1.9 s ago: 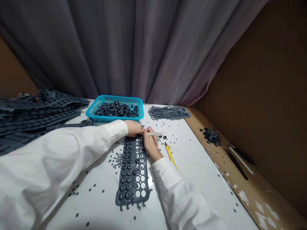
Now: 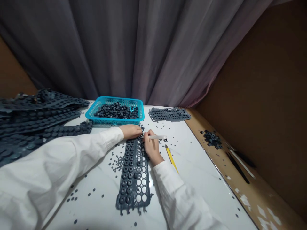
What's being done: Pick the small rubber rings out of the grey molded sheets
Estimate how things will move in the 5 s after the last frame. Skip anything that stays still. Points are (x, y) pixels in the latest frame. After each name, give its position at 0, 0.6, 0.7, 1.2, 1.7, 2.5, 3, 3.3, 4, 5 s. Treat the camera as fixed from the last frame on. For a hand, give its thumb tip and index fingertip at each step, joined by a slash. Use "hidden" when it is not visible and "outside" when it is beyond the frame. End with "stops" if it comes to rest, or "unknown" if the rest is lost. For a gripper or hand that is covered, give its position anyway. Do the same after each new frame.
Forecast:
grey molded rubber sheet: (135, 170) (135, 169) (136, 170) (135, 168) (135, 171) (132, 173) (134, 171) (134, 172) (133, 175) (133, 177)
white craft knife: (155, 137) (155, 138) (157, 138) (140, 139) (157, 140) (152, 167) (156, 157) (161, 152) (153, 166) (138, 165)
left hand: (140, 135)/(138, 138) (139, 134)/(139, 136) (138, 135)/(140, 135) (134, 137)/(135, 125) (137, 139)/(138, 138) (137, 146)/(135, 139) (135, 145)/(136, 136) (135, 146)/(137, 134) (137, 145)/(139, 143) (135, 144)/(135, 147)
right hand: (146, 132)/(147, 139) (146, 132)/(146, 139) (147, 131)/(146, 138) (143, 135)/(146, 136) (143, 136)/(151, 136) (140, 149)/(151, 148) (146, 141)/(156, 143) (145, 140)/(156, 141) (141, 144)/(155, 147) (135, 150)/(142, 150)

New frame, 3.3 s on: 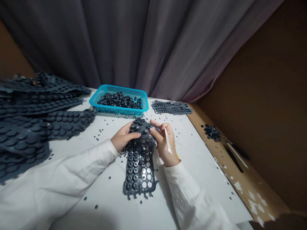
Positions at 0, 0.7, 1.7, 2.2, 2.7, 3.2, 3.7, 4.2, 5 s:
grey molded rubber sheet: (140, 157) (141, 158) (139, 161) (139, 162) (139, 163) (141, 162) (140, 162) (140, 161) (140, 159)
white craft knife: (167, 139) (160, 151) (144, 151) (150, 152) (156, 154) (170, 140) (169, 138) (168, 143) (161, 150)
left hand: (142, 133)/(142, 123) (144, 132)/(146, 130) (141, 131)/(142, 134) (144, 131)/(140, 136) (145, 138)/(134, 145) (146, 131)/(137, 141) (147, 130)/(137, 140) (145, 130)/(138, 137) (144, 135)/(145, 131)
right hand: (152, 128)/(162, 130) (149, 131)/(162, 134) (142, 137)/(148, 137) (144, 135)/(149, 137) (141, 139)/(149, 137) (147, 135)/(154, 133) (147, 134)/(154, 133) (161, 126)/(168, 130) (150, 131)/(158, 134)

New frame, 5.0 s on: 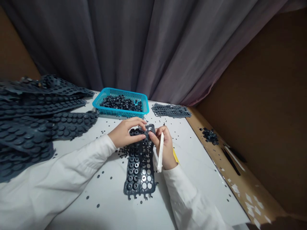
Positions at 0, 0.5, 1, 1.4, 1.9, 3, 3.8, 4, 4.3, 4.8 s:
white craft knife: (161, 151) (182, 143) (173, 137) (174, 140) (171, 153) (166, 157) (167, 158) (164, 159) (160, 159) (169, 152)
left hand: (145, 137)/(146, 132) (144, 133)/(145, 126) (142, 131)/(144, 122) (143, 132)/(144, 125) (140, 130)/(141, 126) (144, 132)/(139, 134) (144, 131)/(140, 133) (144, 132)/(139, 135) (143, 132)/(139, 137) (142, 129)/(138, 134)
right hand: (151, 132)/(158, 136) (172, 127)/(167, 117) (155, 131)/(152, 129) (154, 131)/(152, 129) (152, 135)/(149, 131) (150, 137)/(148, 131) (150, 137)/(146, 132) (148, 138)/(144, 133) (149, 137)/(145, 131) (154, 135)/(151, 130)

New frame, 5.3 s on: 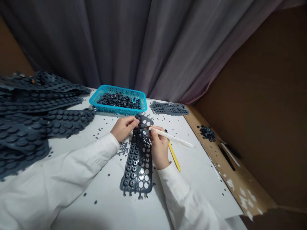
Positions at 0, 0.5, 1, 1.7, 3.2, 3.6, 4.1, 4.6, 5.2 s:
grey molded rubber sheet: (139, 156) (142, 147) (132, 164) (132, 162) (130, 162) (130, 162) (130, 160) stops
white craft knife: (170, 137) (201, 127) (168, 113) (146, 120) (140, 122) (144, 123) (142, 124) stops
left hand: (139, 120)/(136, 126) (140, 130)/(144, 125) (129, 128)/(131, 123) (122, 124)/(126, 124) (122, 118)/(119, 118) (124, 116)/(126, 118) (124, 122)/(124, 123) (122, 128)/(124, 127) (123, 116)/(122, 115)
right hand: (153, 128)/(150, 128) (178, 118)/(170, 118) (145, 116)/(146, 119) (132, 119)/(133, 122) (130, 122)/(130, 125) (131, 121)/(133, 123) (130, 124)/(133, 127) stops

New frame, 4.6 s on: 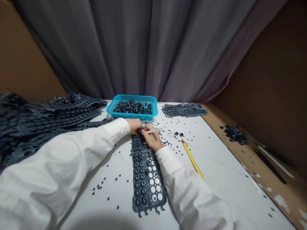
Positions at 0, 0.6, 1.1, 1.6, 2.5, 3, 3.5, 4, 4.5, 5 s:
left hand: (136, 134)/(138, 133) (136, 123)/(135, 122) (140, 123)/(135, 126) (136, 139)/(139, 136) (138, 123)/(134, 128) (136, 141)/(137, 139) (136, 139)/(137, 140) (137, 130)/(136, 129) (141, 128)/(141, 133) (145, 120)/(145, 129)

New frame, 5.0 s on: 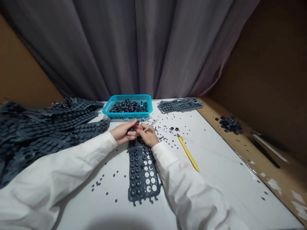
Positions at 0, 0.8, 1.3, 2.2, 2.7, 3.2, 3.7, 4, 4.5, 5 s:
white craft knife: (150, 126) (152, 125) (151, 129) (150, 129) (154, 129) (154, 133) (154, 134) (153, 134) (152, 132) (160, 135)
left hand: (139, 117)/(139, 126) (135, 141)/(136, 138) (133, 141)/(135, 141) (135, 136)/(134, 136) (131, 128)/(134, 129) (126, 132)/(130, 132) (134, 146)/(136, 143) (135, 145)/(136, 143) (133, 132)/(132, 133) (131, 135)/(134, 135)
right hand: (139, 130)/(143, 133) (141, 131)/(145, 133) (140, 135)/(144, 136) (140, 135)/(144, 137) (142, 133)/(146, 135) (142, 137)/(146, 138) (141, 139)/(144, 140) (141, 139)/(145, 141) (142, 138)/(146, 140) (145, 139)/(149, 141)

